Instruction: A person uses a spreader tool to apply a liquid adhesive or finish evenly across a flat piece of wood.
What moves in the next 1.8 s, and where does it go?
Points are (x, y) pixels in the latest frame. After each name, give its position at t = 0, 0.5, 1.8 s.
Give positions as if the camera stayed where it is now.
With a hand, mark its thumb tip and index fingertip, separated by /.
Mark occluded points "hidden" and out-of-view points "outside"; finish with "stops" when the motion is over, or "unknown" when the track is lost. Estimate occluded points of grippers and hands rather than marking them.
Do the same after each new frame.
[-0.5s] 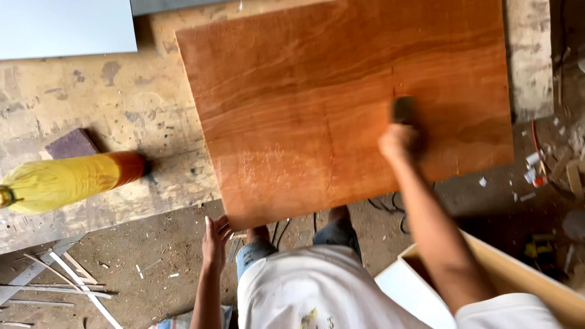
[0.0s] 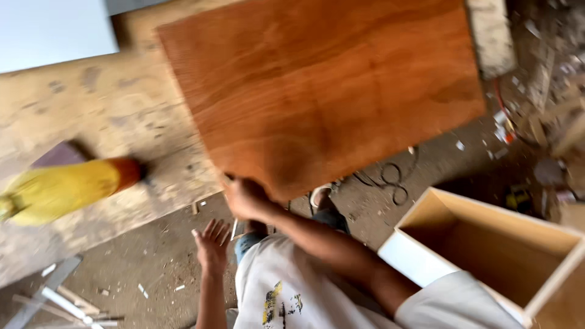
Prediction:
dark flat spreader tool: (229, 179) (451, 87) hidden
left hand: (193, 232)/(215, 220) (215, 208)/(232, 209) (195, 247)/(195, 239)
right hand: (237, 192)/(234, 183) (447, 110)/(453, 95) (20, 210)/outside

